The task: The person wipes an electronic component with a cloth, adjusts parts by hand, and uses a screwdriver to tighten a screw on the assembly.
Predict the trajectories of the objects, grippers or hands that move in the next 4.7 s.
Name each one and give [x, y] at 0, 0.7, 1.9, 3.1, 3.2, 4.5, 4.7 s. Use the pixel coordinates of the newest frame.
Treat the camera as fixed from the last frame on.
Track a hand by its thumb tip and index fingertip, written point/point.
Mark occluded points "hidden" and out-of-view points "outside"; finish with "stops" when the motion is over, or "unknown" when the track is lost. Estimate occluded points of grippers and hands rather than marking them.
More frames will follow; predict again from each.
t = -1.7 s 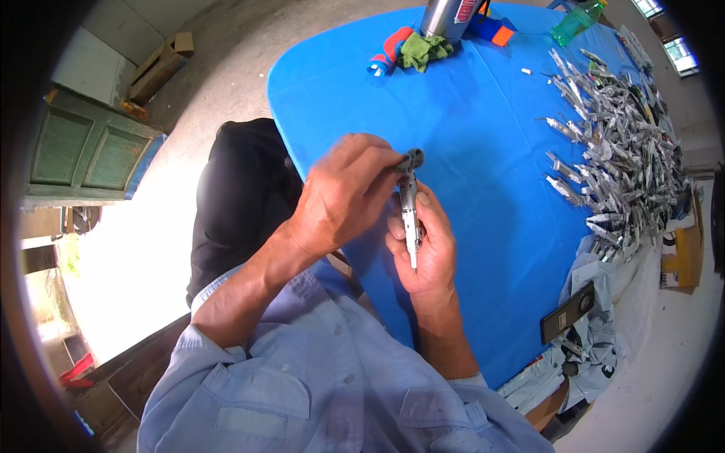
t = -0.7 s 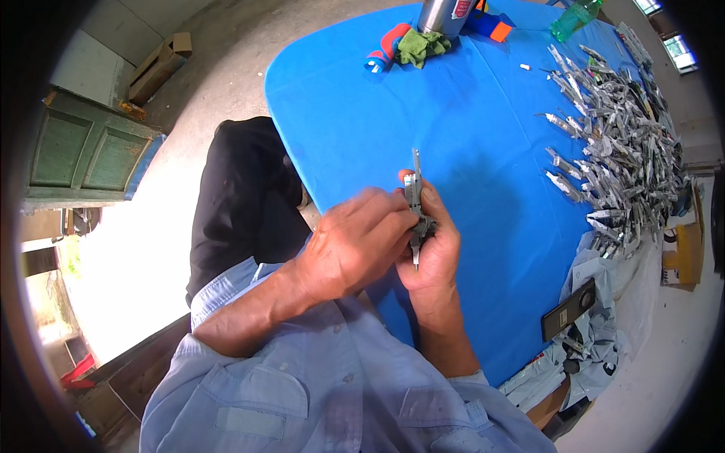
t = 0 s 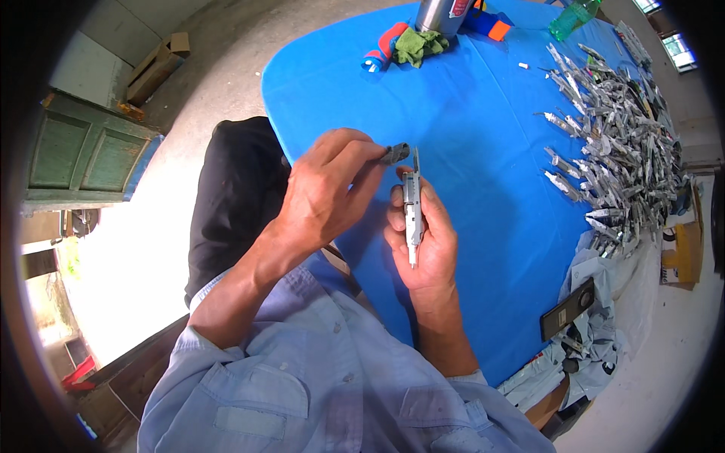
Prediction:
grey wiping cloth: [393, 154] [418, 242] [412, 251] [413, 252] [414, 253] [407, 222] [413, 255]
left hand: [374, 170]/[379, 155] [392, 249]/[406, 232] [392, 261]/[405, 246] [389, 256]/[401, 242] [391, 258]/[403, 245] [380, 233]/[390, 217] [390, 262]/[404, 247]

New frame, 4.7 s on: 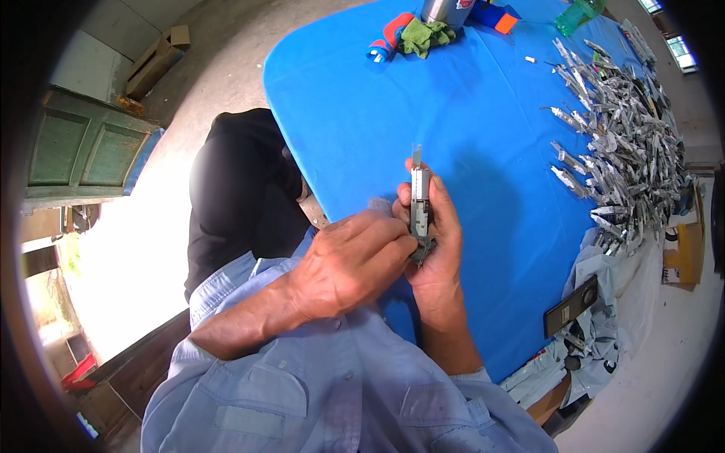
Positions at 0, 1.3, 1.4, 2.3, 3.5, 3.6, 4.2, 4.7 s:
grey wiping cloth: [419, 249] [418, 245] [417, 243] [409, 174] [420, 213] [414, 199] [416, 234] [401, 191]
left hand: [395, 256]/[410, 241] [391, 251]/[406, 236] [392, 250]/[406, 234] [387, 183]/[394, 168] [396, 215]/[409, 197] [394, 205]/[403, 188] [392, 241]/[405, 224] [377, 197]/[384, 180]

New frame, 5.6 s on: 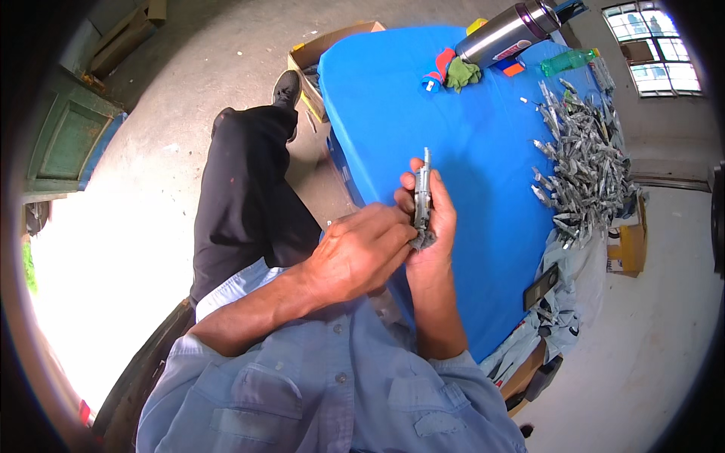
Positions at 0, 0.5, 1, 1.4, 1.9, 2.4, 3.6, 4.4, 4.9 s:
silver electric toothbrush inner assembly: [423, 200] [420, 186] [413, 171] [407, 163] [408, 164] [404, 163] [412, 166] [390, 169] outside
grey wiping cloth: [421, 239] [417, 225] [389, 212] [380, 184] [380, 181] [367, 172] [343, 194] [259, 111] [256, 110]
left hand: [400, 244]/[410, 229] [393, 235]/[401, 219] [371, 223]/[378, 208] [357, 201]/[361, 185] [364, 200]/[365, 183] [353, 185]/[348, 175] [343, 183]/[337, 173] [253, 80]/[258, 94] [248, 85]/[254, 98]
right hand: [437, 172]/[415, 163] [439, 161]/[415, 154] [434, 137]/[414, 134] [420, 133]/[422, 134] [425, 140]/[428, 144] [430, 156]/[423, 156] [439, 164]/[436, 164] [405, 144]/[404, 136] outside/[441, 10]

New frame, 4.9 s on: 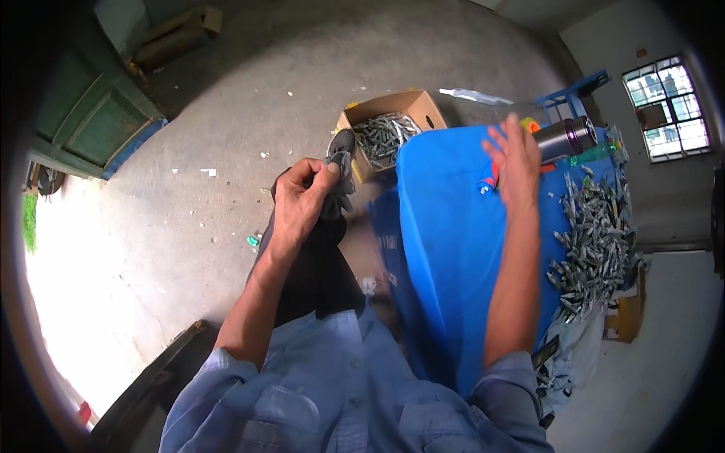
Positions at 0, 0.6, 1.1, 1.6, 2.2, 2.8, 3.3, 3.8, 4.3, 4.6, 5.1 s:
grey wiping cloth: [338, 190] [342, 169] [328, 165] [328, 167] [333, 170] [332, 172] [329, 170] [335, 170] [343, 170] stops
silver electric toothbrush inner assembly: [553, 281] [553, 281] [553, 281] [553, 281] [553, 281] [553, 281] [553, 281] [547, 279] [525, 282] stops
small thin metal part: hidden hidden hidden hidden hidden hidden hidden hidden hidden [527, 279] [512, 295]
left hand: [334, 166]/[335, 176] [332, 157]/[329, 162] [332, 142]/[330, 149] [332, 141]/[329, 150] [338, 144]/[333, 155] [339, 145]/[333, 155] [335, 147]/[329, 155] [341, 149]/[332, 156] [351, 153]/[337, 158] stops
right hand: [514, 115]/[502, 119] [508, 315]/[502, 315] [490, 313]/[490, 315] [490, 311]/[490, 313] [490, 311]/[491, 312] [492, 310]/[492, 312] [513, 307]/[514, 305] [541, 284]/[551, 274] [517, 285]/[526, 285] [521, 282]/[523, 281] [515, 293]/[510, 283]

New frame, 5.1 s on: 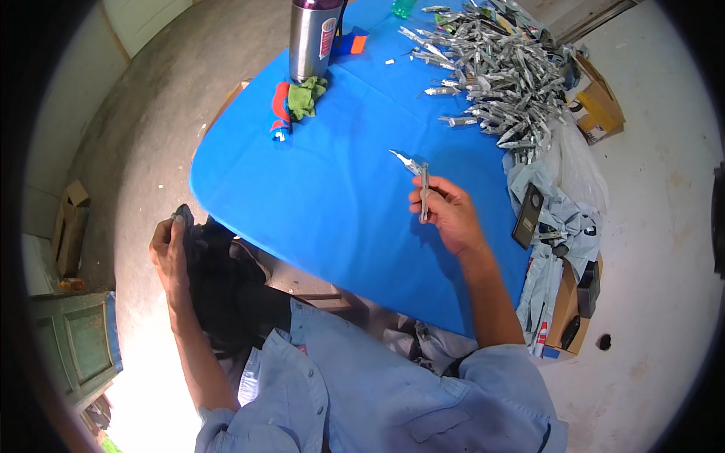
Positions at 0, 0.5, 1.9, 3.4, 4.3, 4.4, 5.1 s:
grey wiping cloth: [188, 230] [188, 233] [263, 305] [263, 319] [273, 322] stops
small thin metal part: [424, 193] [399, 198] [255, 272] [239, 287] [253, 295] [253, 295] [339, 207]
left hand: [177, 219]/[180, 223] [177, 220]/[181, 224] [255, 286]/[257, 287] [259, 301]/[257, 295] [264, 300]/[267, 301] [265, 300]/[267, 300] [256, 296]/[259, 300]
right hand: [423, 189]/[413, 182] [401, 203]/[393, 193] [271, 285]/[258, 272] [267, 303]/[262, 296] [279, 293]/[284, 290] [279, 292]/[285, 290] [369, 224]/[363, 224]

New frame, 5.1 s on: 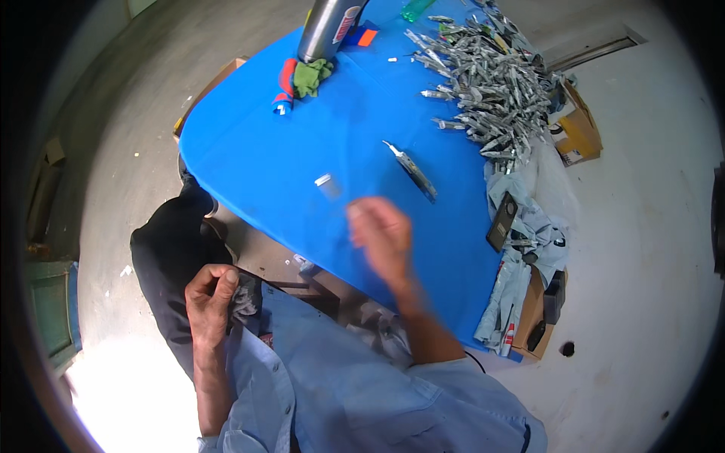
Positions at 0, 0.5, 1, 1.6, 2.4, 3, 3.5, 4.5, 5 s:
grey wiping cloth: [246, 298] [239, 298] [230, 291] [273, 267] [300, 247] [310, 238] [376, 213] [340, 212] [326, 185]
silver electric toothbrush inner assembly: [412, 171] [412, 171] [414, 172] [359, 185] [360, 188] [357, 193] [345, 191] [344, 190] [356, 197]
left hand: [233, 272]/[235, 277] [225, 268]/[228, 282] [196, 258]/[218, 265] [273, 263]/[263, 254] [303, 251]/[293, 232] [321, 239]/[307, 225] [364, 228]/[375, 204] [356, 227]/[369, 203] [312, 201]/[323, 178]
right hand: [358, 208]/[351, 209] [503, 164]/[484, 155] [413, 191]/[425, 179] [377, 200]/[378, 188] [374, 208]/[377, 200] [378, 207]/[377, 205] [378, 216]/[379, 213] [373, 214]/[374, 211] [372, 212]/[373, 209]

